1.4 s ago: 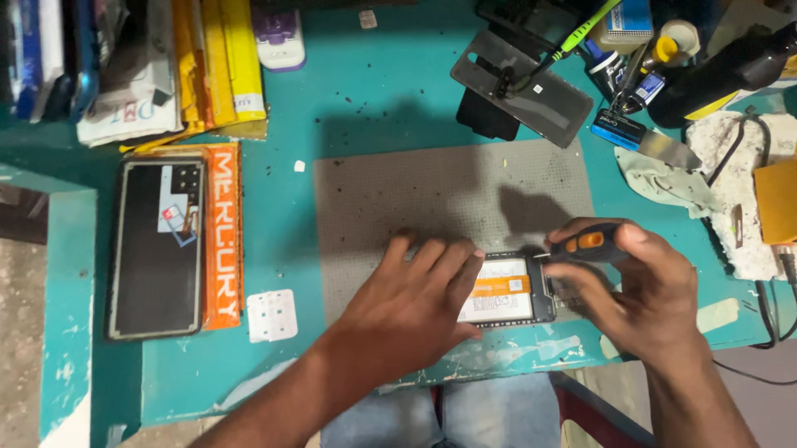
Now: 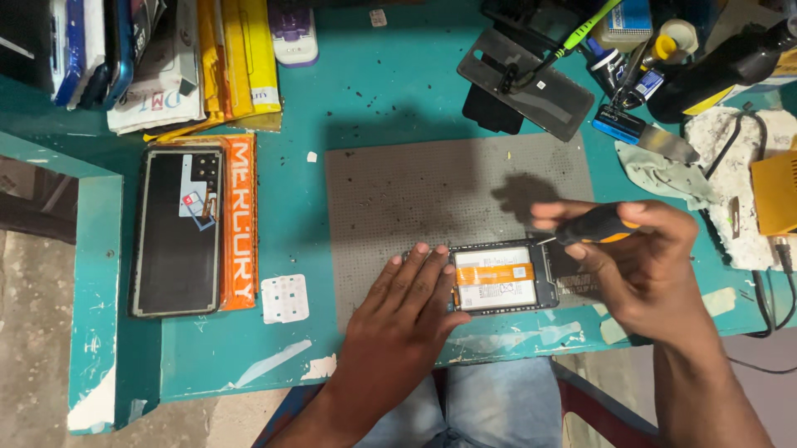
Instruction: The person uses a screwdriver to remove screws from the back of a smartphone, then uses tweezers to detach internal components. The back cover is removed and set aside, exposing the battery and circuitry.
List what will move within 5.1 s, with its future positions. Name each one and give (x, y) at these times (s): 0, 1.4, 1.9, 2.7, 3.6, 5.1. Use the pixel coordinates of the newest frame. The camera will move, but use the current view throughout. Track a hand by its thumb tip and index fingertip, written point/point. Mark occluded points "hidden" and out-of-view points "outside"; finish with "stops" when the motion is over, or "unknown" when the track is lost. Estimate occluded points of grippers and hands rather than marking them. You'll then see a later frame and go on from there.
left hand: (469, 321)/(448, 272) (469, 320)/(449, 271) (469, 318)/(448, 271) (467, 321)/(448, 272) (469, 328)/(451, 277) (540, 253)/(526, 241)
right hand: (576, 255)/(611, 217) (562, 269)/(635, 216) (556, 248)/(627, 196) (566, 244)/(636, 180) (556, 267)/(653, 201) (560, 253)/(601, 194)

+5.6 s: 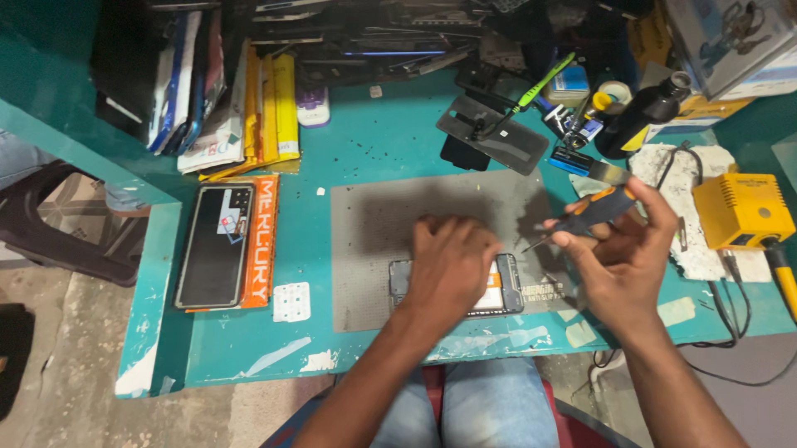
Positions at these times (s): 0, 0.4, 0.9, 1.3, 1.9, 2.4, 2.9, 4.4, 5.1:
black and orange screwdriver: (593, 213) (574, 226) (549, 236) (541, 233) (561, 235) (561, 226) (559, 224) (562, 219) (572, 221)
left hand: (496, 248)/(493, 246) (406, 237)/(404, 230) (402, 246)/(406, 239) (408, 244)/(410, 235) (412, 248)/(417, 239) (458, 313)/(454, 280) (464, 317)/(456, 280) (458, 312)/(447, 277) (458, 319)/(447, 279)
right hand: (558, 239)/(627, 184) (546, 250)/(603, 204) (533, 261)/(570, 212) (540, 254)/(557, 212) (548, 256)/(575, 212) (550, 247)/(582, 202) (549, 249)/(576, 199) (540, 249)/(579, 195) (546, 247)/(597, 194)

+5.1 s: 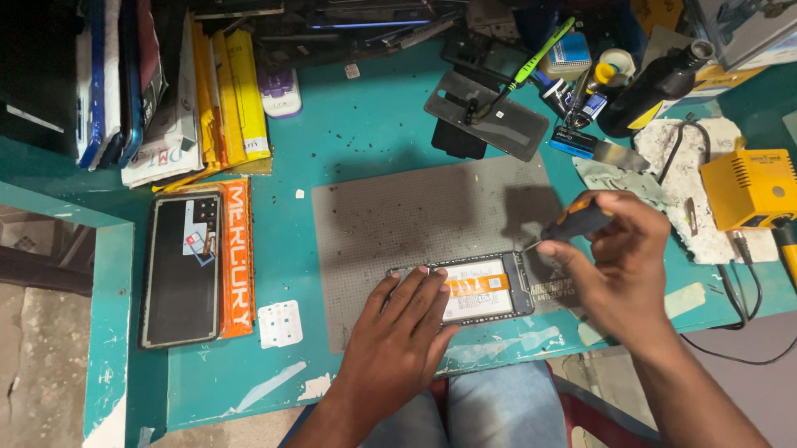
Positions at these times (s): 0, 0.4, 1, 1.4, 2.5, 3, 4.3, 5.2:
black and orange screwdriver: (575, 224) (570, 219) (565, 225) (567, 226) (579, 251) (567, 263) (560, 250) (584, 250)
left hand: (456, 333)/(441, 291) (459, 333)/(442, 292) (513, 267)/(512, 250) (519, 261)/(515, 253) (435, 223)/(426, 223) (421, 231)/(425, 231) (430, 318)/(427, 300) (433, 316)/(426, 294)
right hand: (546, 250)/(604, 196) (538, 250)/(604, 196) (544, 263)/(589, 205) (535, 269)/(585, 204) (559, 284)/(611, 228) (549, 290)/(590, 243) (557, 285)/(586, 237) (557, 288)/(612, 231)

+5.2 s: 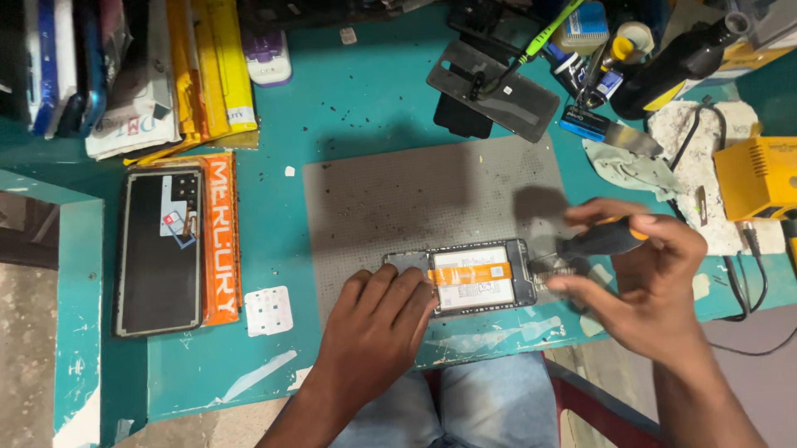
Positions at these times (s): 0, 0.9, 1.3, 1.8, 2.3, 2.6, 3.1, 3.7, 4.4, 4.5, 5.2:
black and orange screwdriver: (598, 240) (605, 240) (588, 245) (596, 245) (594, 238) (594, 247) (584, 240) (592, 245) (605, 259) (604, 260) (584, 260)
left hand: (430, 307)/(424, 284) (430, 308)/(424, 288) (429, 309)/(424, 289) (436, 309)/(433, 288) (526, 275)/(532, 249) (518, 269)/(529, 257) (524, 271)/(528, 256) (529, 271)/(520, 262) (370, 237)/(368, 226) stops
right hand: (565, 280)/(632, 222) (568, 267)/(640, 216) (562, 277)/(619, 228) (547, 280)/(624, 225) (558, 266)/(631, 215) (551, 275)/(634, 220) (549, 274)/(618, 215) (556, 267)/(644, 223) (562, 280)/(659, 243) (557, 278)/(656, 245) (560, 284)/(609, 236)

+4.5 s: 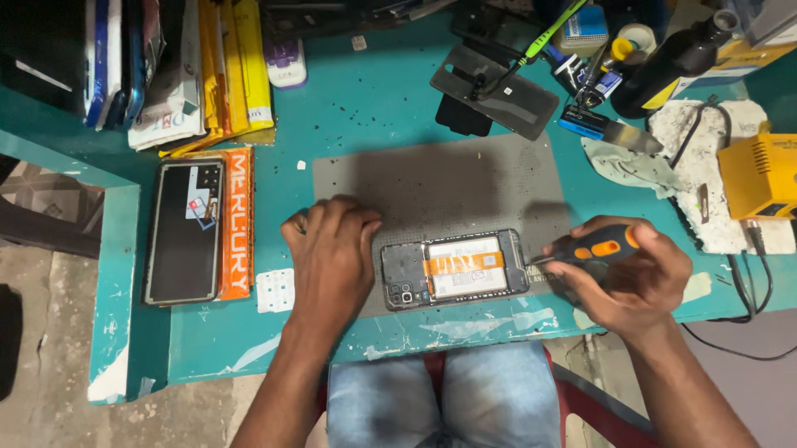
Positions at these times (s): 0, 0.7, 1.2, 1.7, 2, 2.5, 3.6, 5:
black and orange screwdriver: (593, 246) (574, 247) (558, 255) (577, 256) (573, 249) (568, 237) stops
left hand: (375, 227)/(374, 217) (373, 228)/(378, 218) (365, 242)/(382, 214) (408, 279)/(398, 268) (401, 284)/(399, 275) (409, 287)/(403, 275) (407, 288)/(403, 274) (483, 292)/(485, 275)
right hand: (552, 266)/(637, 229) (554, 271)/(594, 221) (556, 276)/(567, 237) (557, 272)/(602, 230) (546, 285)/(588, 238) (547, 266)/(600, 217) (553, 267)/(608, 216) (544, 268)/(605, 217)

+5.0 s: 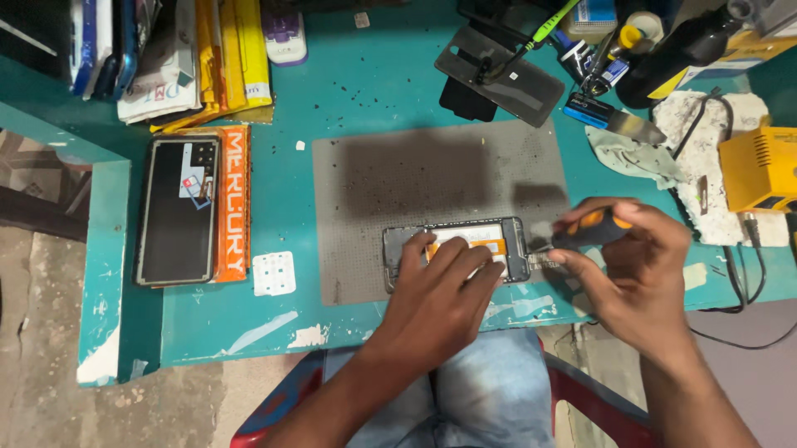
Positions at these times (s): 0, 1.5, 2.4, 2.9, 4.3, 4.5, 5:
black and orange screwdriver: (587, 230) (620, 235) (571, 244) (560, 241) (541, 248) (552, 243) (565, 233)
left hand: (492, 283)/(494, 265) (522, 257)/(523, 250) (343, 216)/(344, 207) (347, 217)/(346, 209) (366, 225)/(378, 207) (407, 260)/(402, 246) (411, 277)/(412, 269)
right hand: (554, 259)/(622, 208) (585, 256)/(670, 217) (542, 260)/(609, 232) (536, 266)/(589, 228) (541, 264)/(555, 227) (527, 272)/(573, 224) (556, 256)/(593, 218)

